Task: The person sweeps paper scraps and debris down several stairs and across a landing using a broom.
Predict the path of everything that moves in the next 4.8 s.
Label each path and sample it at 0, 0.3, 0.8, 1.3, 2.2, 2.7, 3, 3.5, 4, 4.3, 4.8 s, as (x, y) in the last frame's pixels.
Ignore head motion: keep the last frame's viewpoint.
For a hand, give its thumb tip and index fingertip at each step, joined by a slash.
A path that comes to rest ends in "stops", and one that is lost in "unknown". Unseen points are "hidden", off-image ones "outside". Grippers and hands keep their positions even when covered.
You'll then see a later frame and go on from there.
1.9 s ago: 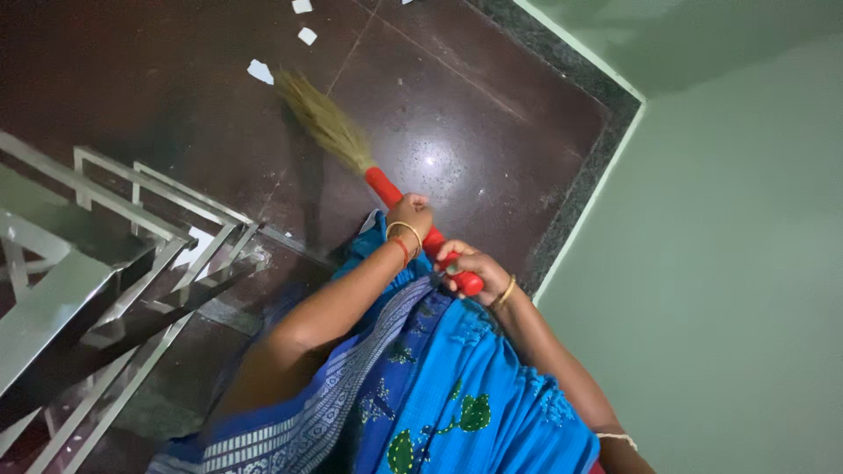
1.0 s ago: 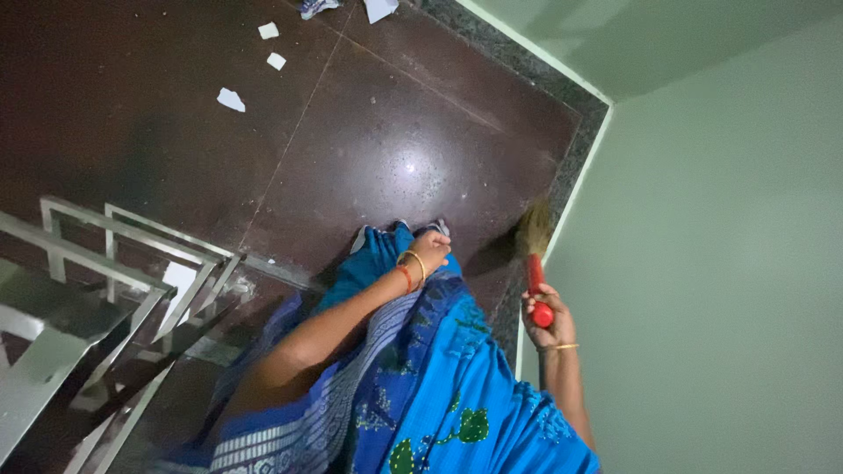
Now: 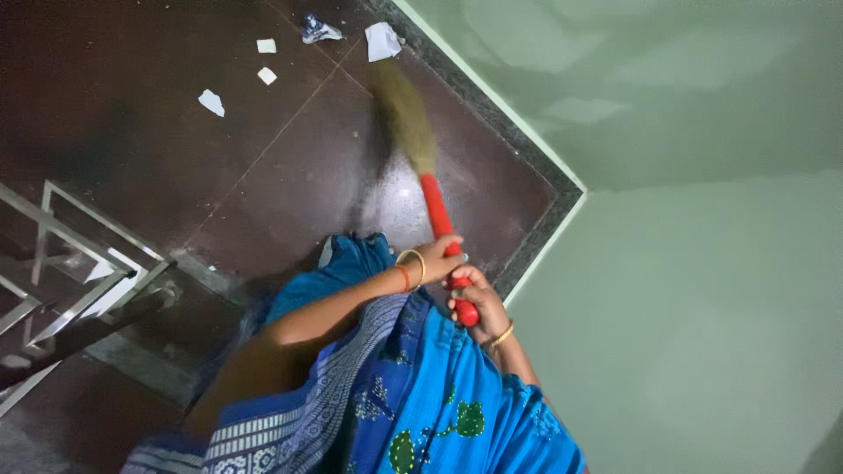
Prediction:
grass broom with red handle: (428, 184) (499, 228) (404, 158) (298, 79) (398, 148) (283, 81) (350, 103) (471, 217) (343, 134) (278, 84) (402, 122)
crumpled blue and white wrapper: (319, 30) (319, 30) (319, 30) (319, 30) (319, 30) outside (168, 4) stops
large crumpled white paper: (382, 42) (382, 42) (382, 42) (382, 42) (382, 42) outside hidden hidden hidden outside outside
small square white paper scrap: (266, 46) (266, 46) (266, 46) outside (153, 6) stops
left hand: (459, 257)/(453, 238) (454, 250)/(455, 240) (414, 205)/(413, 200) (373, 145)/(374, 136) (389, 180)/(390, 176) (345, 140)/(336, 122) (383, 168)/(391, 155) (415, 191)/(421, 185) (381, 185)/(387, 182) (352, 151)/(352, 147) (399, 175)/(406, 169)
right hand: (455, 295)/(455, 277) (498, 280)/(499, 269) (407, 212)/(408, 205) (363, 179)/(360, 163) (389, 186)/(391, 181) (340, 168)/(339, 152) (383, 200)/(384, 183) (470, 253)/(474, 250) (357, 193)/(358, 185) (353, 173)/(350, 159) (408, 201)/(415, 188)

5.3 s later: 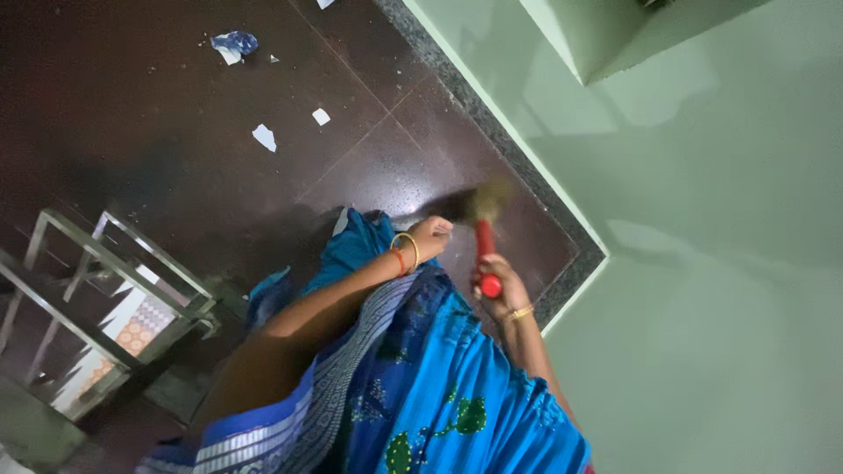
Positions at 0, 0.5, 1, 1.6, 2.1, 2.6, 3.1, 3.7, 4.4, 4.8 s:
grass broom with red handle: (483, 228) (436, 134) (503, 197) (426, 165) (436, 167) (378, 218) (299, 171) (345, 237) (294, 215) (333, 288)
left hand: (449, 239)/(451, 228) (480, 205)/(473, 200) (506, 221)/(504, 210) (462, 204)/(450, 191) (467, 208)/(458, 192) (410, 237)/(406, 230) (362, 232)/(358, 215) (389, 239)/(396, 237) (374, 211)/(359, 210) (374, 227)/(365, 229)
right hand: (485, 267)/(488, 258) (501, 237)/(497, 219) (537, 215)/(533, 212) (494, 209)/(488, 196) (489, 229)/(483, 214) (412, 256)/(408, 248) (381, 259)/(373, 240) (387, 261)/(379, 257) (422, 250)/(407, 248) (405, 248)/(394, 253)

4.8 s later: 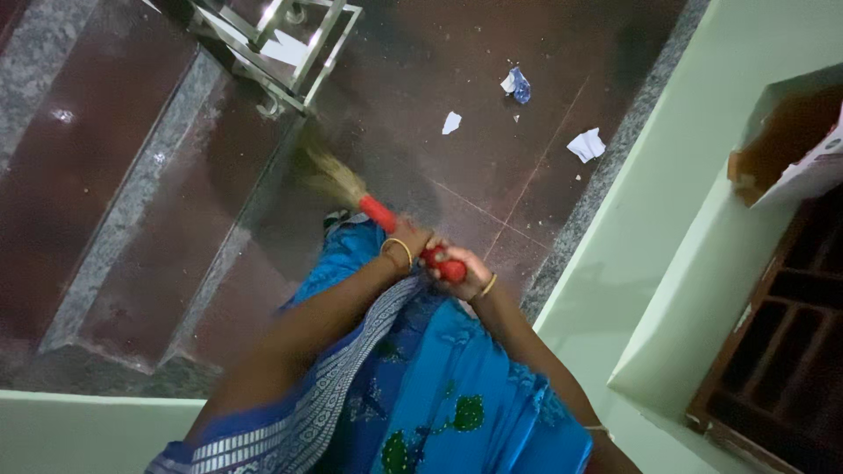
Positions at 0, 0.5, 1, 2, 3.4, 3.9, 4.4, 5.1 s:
grass broom with red handle: (369, 205) (484, 198) (447, 174) (518, 200) (491, 81) (370, 77) (444, 61) (409, 108)
left hand: (428, 230)/(421, 223) (465, 248)/(465, 242) (466, 243)/(463, 237) (475, 236)/(478, 230) (454, 149)/(456, 146) (415, 131)/(408, 124) (445, 115)/(451, 117) (448, 155)/(446, 161)
right hand: (440, 256)/(431, 248) (488, 269)/(492, 259) (465, 287)/(463, 276) (481, 285)/(478, 280) (454, 178)/(454, 172) (414, 141)/(411, 136) (443, 130)/(444, 125) (442, 162)/(438, 155)

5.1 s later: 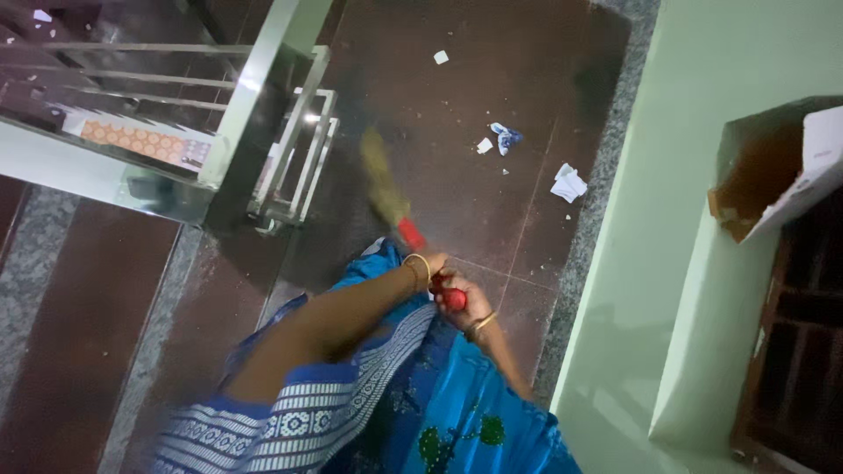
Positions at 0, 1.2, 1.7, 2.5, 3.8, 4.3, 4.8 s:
grass broom with red handle: (406, 228) (489, 305) (535, 312) (538, 320) (517, 320) (497, 195) (548, 209)
left hand: (449, 258)/(448, 260) (506, 339)/(506, 328) (529, 352)/(528, 341) (498, 301)/(501, 308) (494, 283)/(496, 280) (489, 258)/(483, 245) (511, 271)/(514, 257)
right hand: (449, 282)/(444, 273) (536, 380)/(528, 368) (536, 398)/(533, 388) (496, 338)/(494, 342) (496, 328)/(496, 326) (491, 274)/(487, 272) (497, 275)/(498, 269)

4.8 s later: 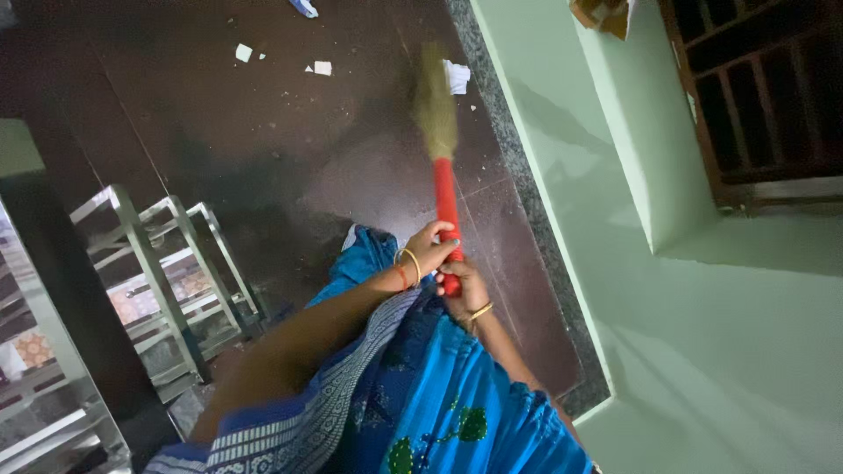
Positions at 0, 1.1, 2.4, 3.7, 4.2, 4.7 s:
grass broom with red handle: (443, 167) (415, 163) (440, 139) (438, 110) (378, 59) (445, 102)
left hand: (453, 243)/(448, 225) (448, 227)/(438, 216) (473, 214)/(482, 205) (461, 165)/(467, 167) (445, 129)/(438, 128) (473, 153)/(468, 163)
right hand: (443, 266)/(440, 256) (459, 255)/(452, 244) (491, 204)/(479, 194) (462, 164)/(456, 161) (447, 142)/(437, 128) (453, 159)/(452, 161)

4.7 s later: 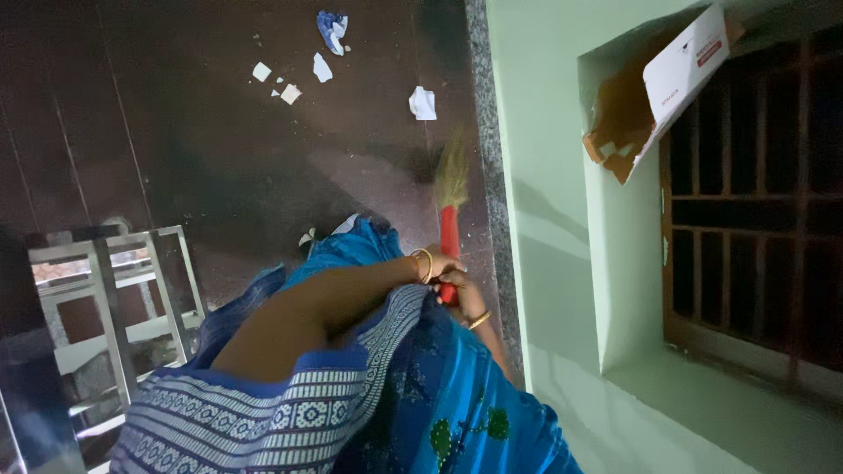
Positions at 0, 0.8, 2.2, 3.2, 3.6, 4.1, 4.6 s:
grass broom with red handle: (449, 213) (363, 142) (363, 175) (446, 228) (419, 213) (462, 222) (386, 218)
crumpled blue and white wrapper: (332, 32) (311, 13) (302, 18) stops
large crumpled white paper: (423, 104) (353, 15) (358, 21) stops
elongated torn white paper scrap: (321, 67) (321, 67) (274, 80) (234, 49) stops
left hand: (464, 265)/(456, 271) (414, 215)/(407, 211) (425, 228)/(424, 231) (477, 260)/(477, 266) (475, 265)/(479, 269) (484, 273)/(488, 278) (416, 269)/(414, 269)
right hand: (444, 274)/(442, 274) (402, 242)/(402, 227) (419, 264)/(415, 241) (458, 281)/(450, 279) (464, 295)/(457, 278) (463, 288)/(456, 285) (406, 287)/(400, 286)

